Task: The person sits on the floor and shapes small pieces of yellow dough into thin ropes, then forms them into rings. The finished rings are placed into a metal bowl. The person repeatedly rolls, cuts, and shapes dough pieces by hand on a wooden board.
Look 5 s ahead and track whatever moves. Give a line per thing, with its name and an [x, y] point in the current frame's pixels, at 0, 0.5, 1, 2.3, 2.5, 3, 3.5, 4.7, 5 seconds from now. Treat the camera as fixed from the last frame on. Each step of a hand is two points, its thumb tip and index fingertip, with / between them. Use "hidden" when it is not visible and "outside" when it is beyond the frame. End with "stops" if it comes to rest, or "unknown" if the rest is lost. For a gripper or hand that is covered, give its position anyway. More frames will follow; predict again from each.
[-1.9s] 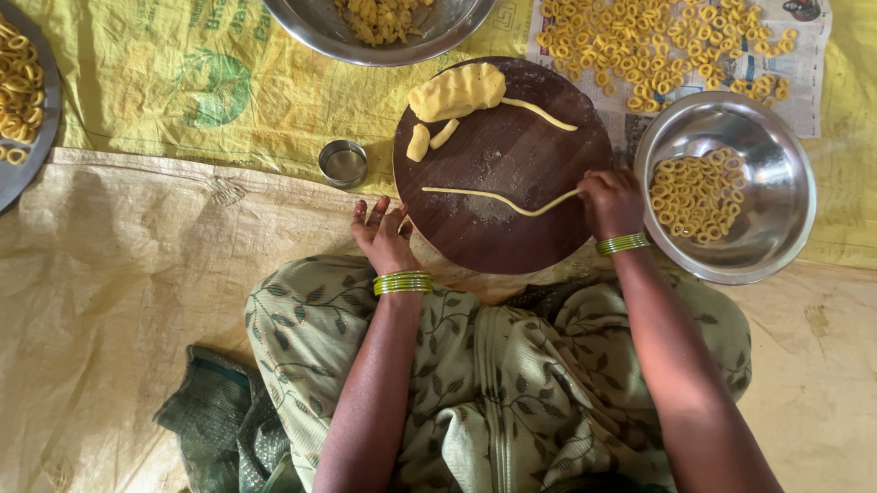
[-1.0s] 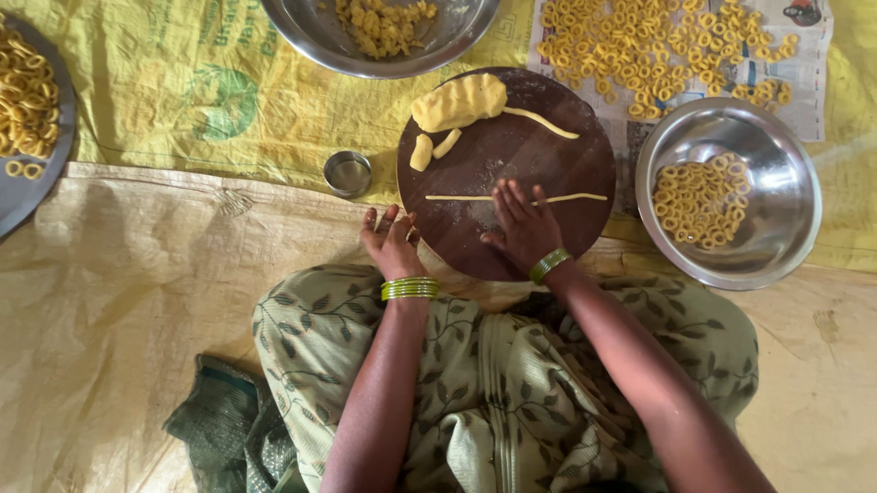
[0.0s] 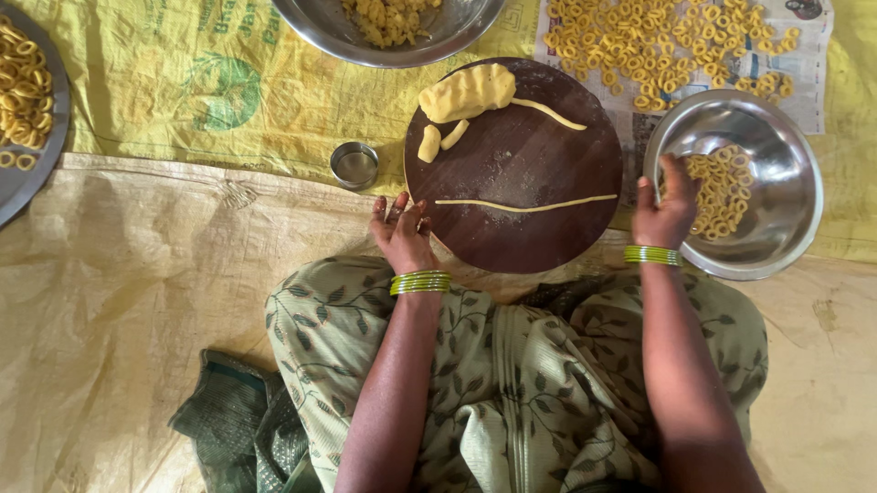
long thin yellow dough rope: [525, 210] [525, 210] [527, 208] [499, 210] [500, 209] [502, 206] [504, 205] stops
left hand: [415, 208]/[382, 197] [411, 210]/[378, 202] [410, 209]/[376, 201] [517, 222]/[517, 218] [523, 226]/[519, 219] [520, 230]/[517, 215] [522, 235]/[523, 214] [505, 267]/[495, 241] [512, 257]/[495, 215]
right hand: [643, 179]/[661, 156] [554, 205]/[541, 193] [438, 186]/[437, 183] [551, 235]/[552, 227] [549, 236]/[547, 229] [541, 243]/[540, 234] [540, 242]/[536, 237] [534, 249]/[530, 233] [524, 259]/[518, 244]

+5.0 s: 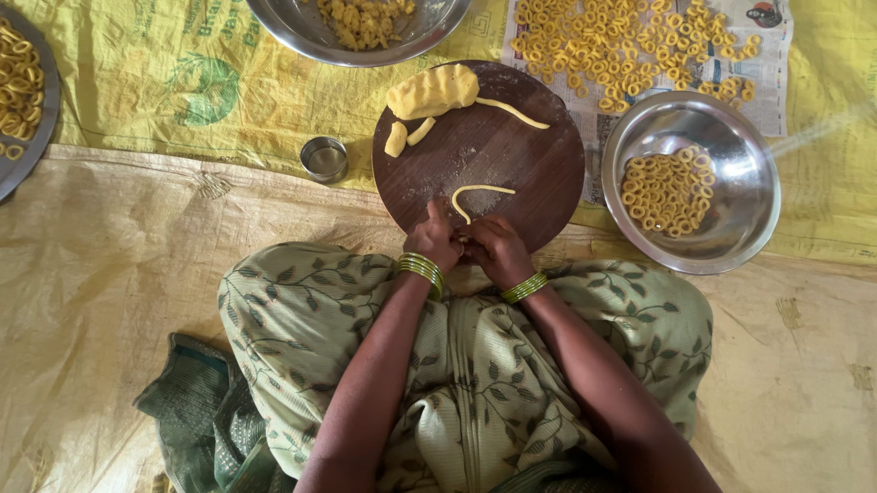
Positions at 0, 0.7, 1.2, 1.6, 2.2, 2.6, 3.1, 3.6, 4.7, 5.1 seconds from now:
small yellow dough ring: hidden [457, 227] [469, 231] [471, 231] [470, 227] [464, 227] [428, 196] [432, 184] stops
left hand: [459, 246]/[442, 204] [456, 225]/[434, 204] [460, 221]/[445, 213] [465, 223]/[445, 212] [460, 226]/[442, 206] [464, 227]/[434, 198] [445, 203]/[420, 185] [463, 233]/[467, 235] [467, 213]/[469, 214] [465, 214]/[467, 216]
right hand: [467, 246]/[460, 231] [500, 221]/[501, 194] [472, 229]/[470, 219] [475, 230]/[472, 219] [484, 232]/[475, 220] [481, 235]/[474, 221] [521, 206]/[520, 187] [494, 202]/[490, 197] [493, 229]/[490, 224] [500, 219]/[496, 216]

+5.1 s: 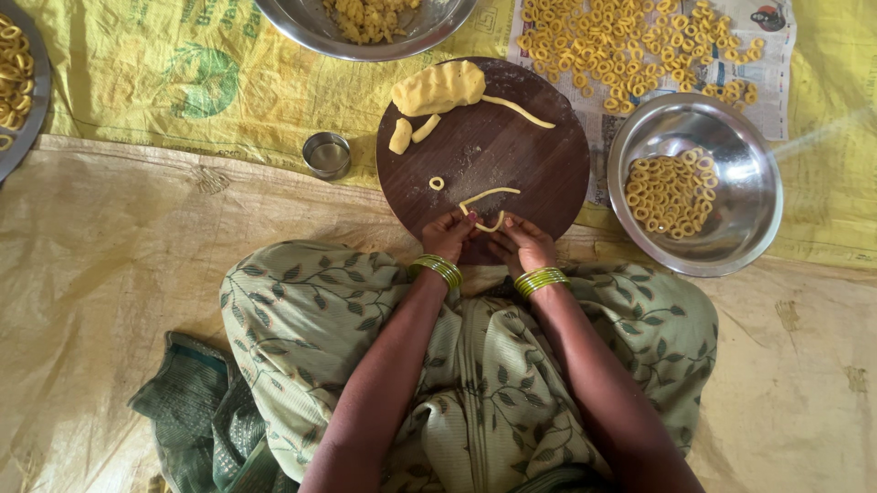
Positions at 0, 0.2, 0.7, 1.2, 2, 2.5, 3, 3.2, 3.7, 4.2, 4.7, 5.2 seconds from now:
long thin yellow dough rope: [463, 207] [466, 208] [464, 197] [469, 195] [465, 198] [474, 196] [481, 196] [477, 202] [482, 196] stops
small yellow dough ring: hidden hidden hidden hidden [478, 233] [469, 239] [461, 246] [464, 232] [476, 227] [479, 230] [472, 225] [484, 222]
left hand: [473, 213]/[474, 215] [473, 213]/[475, 215] [472, 211]/[471, 203] [475, 212]/[469, 199] [474, 224]/[467, 209] [461, 245]/[453, 231] [464, 240]/[441, 199] [464, 227]/[436, 195] [468, 218]/[454, 206] [473, 227]/[451, 201] [470, 224]/[450, 195] [476, 219]/[464, 203]
right hand: [508, 219]/[504, 216] [506, 220]/[504, 216] [498, 227]/[493, 219] [493, 228]/[486, 221] [489, 232]/[488, 219] [483, 235]/[480, 215] [472, 241]/[471, 231] [512, 214]/[507, 195] [486, 230]/[481, 216] [489, 230]/[482, 217] [498, 221]/[494, 207] [500, 222]/[497, 207]

